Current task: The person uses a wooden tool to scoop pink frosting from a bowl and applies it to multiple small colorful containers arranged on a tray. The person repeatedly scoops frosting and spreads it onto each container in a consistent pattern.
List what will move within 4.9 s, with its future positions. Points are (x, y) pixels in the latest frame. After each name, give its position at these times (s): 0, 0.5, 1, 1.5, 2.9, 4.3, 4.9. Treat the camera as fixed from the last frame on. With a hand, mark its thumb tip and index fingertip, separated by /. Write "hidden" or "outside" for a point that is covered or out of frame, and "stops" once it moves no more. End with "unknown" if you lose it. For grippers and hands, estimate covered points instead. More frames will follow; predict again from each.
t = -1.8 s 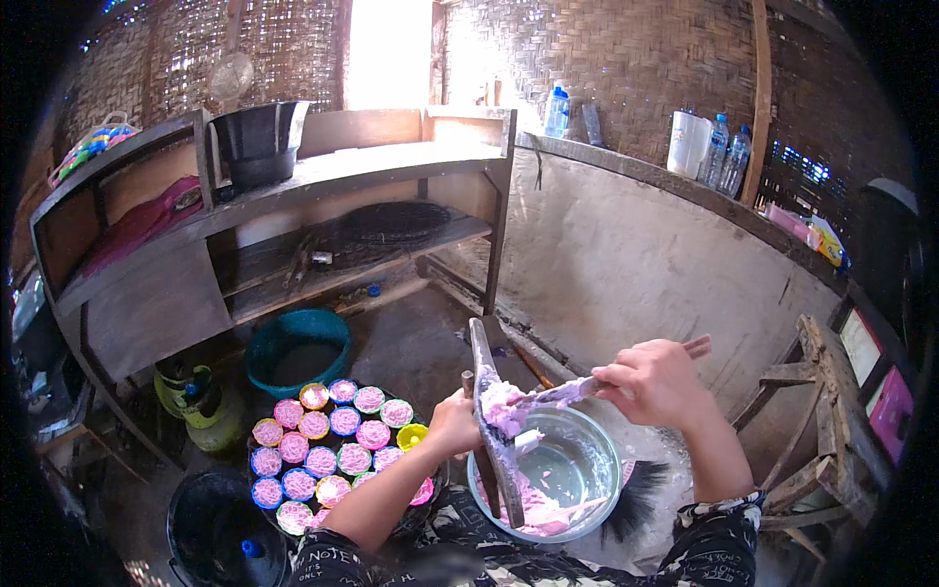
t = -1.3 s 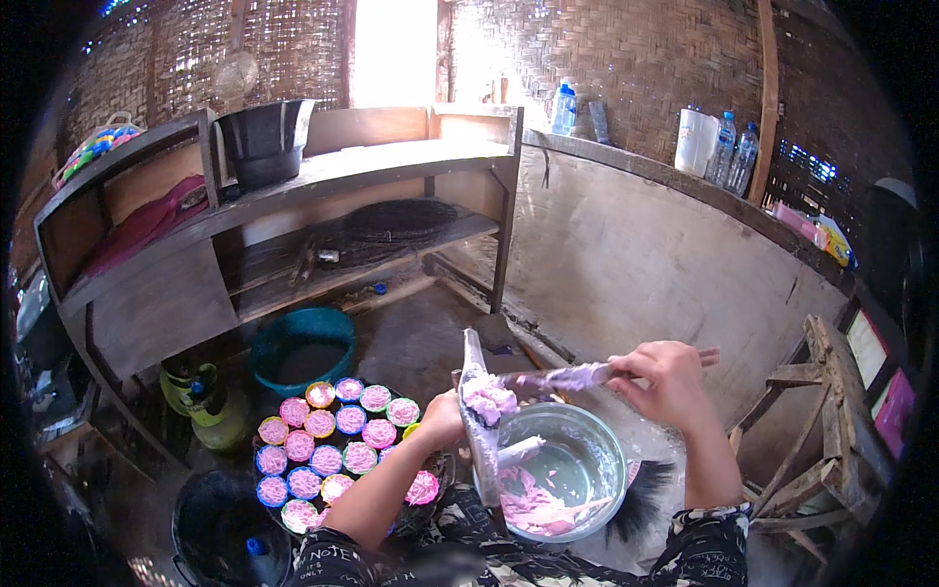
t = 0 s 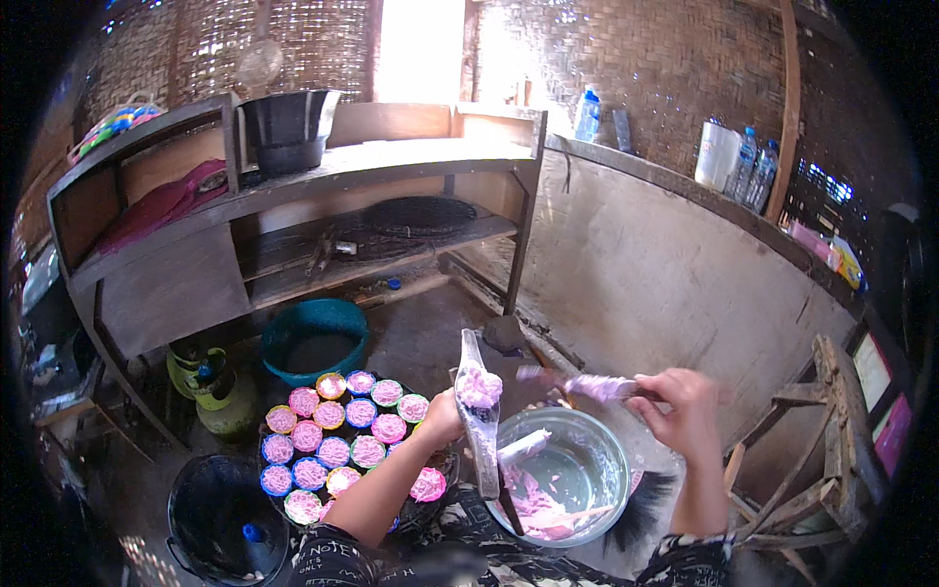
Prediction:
wooden dough press with cylinder: (477, 404) (510, 406) (514, 401) (493, 402) (495, 420) (368, 418) (393, 410)
wooden plunger with white peg: (499, 462) (535, 447) (532, 457) (510, 467) (506, 379) (413, 379) (429, 384)
wooden spatula: (613, 387) (576, 408) (571, 405) (574, 420) (545, 435) (557, 530) (557, 530)
left hand: (493, 412)/(489, 400) (507, 402)/(501, 388) (515, 405)/(507, 391) (506, 403)/(507, 395) (451, 385)/(490, 369) (390, 448)/(390, 414) (422, 453)/(423, 409)
right hand: (614, 403)/(616, 387) (586, 431)/(594, 422) (579, 422)/(587, 411) (584, 433)/(589, 424) (554, 458)/(558, 456) (448, 467)/(445, 382) (485, 460)/(445, 432)

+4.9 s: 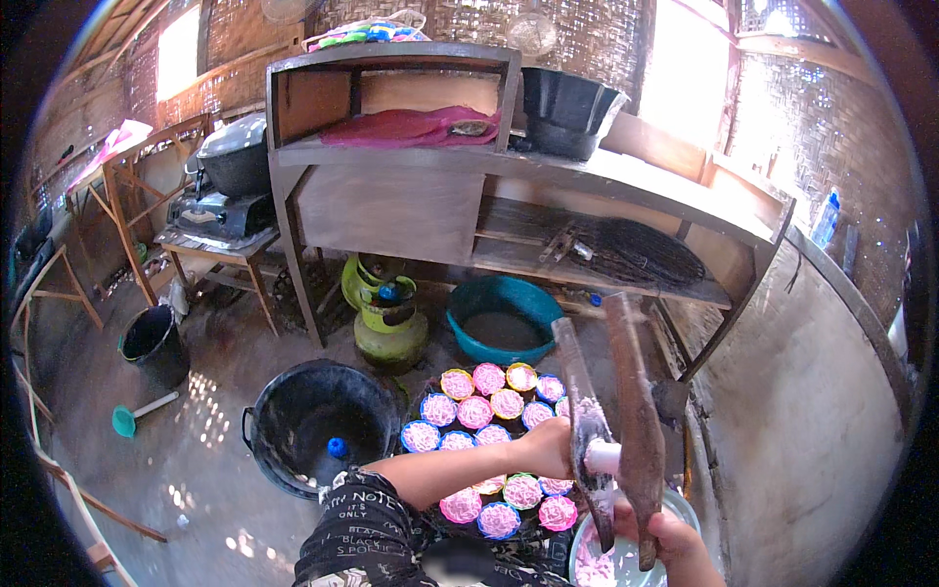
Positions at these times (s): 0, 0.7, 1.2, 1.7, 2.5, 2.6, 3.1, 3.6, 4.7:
wooden dough press with cylinder: (587, 437) (628, 450) (612, 455) (614, 453) (655, 468) (679, 485) (584, 568) (598, 579) hidden
wooden plunger with white peg: (638, 433) (676, 433) (641, 438) (640, 439) (688, 462) (721, 476) (603, 566) (625, 582) hidden
small blue mold cup: (336, 448) (336, 448) (336, 448) (336, 448) (336, 448) (336, 448) (336, 448) (336, 448) (368, 469)
left hand: (582, 487)/(609, 448) (609, 316)/(641, 315) (567, 327)/(595, 337) (571, 331)/(596, 345) (529, 305)/(575, 319) (435, 314)/(472, 311) (294, 476)/(280, 498) (348, 457)/(334, 434) (365, 479)/(359, 452)
right hand: (650, 528)/(615, 480) (715, 479)/(644, 505) (676, 483)/(641, 498) (665, 489)/(646, 489) (696, 530)/(665, 512) (707, 550)/(671, 526) outside/(599, 585) outside outside

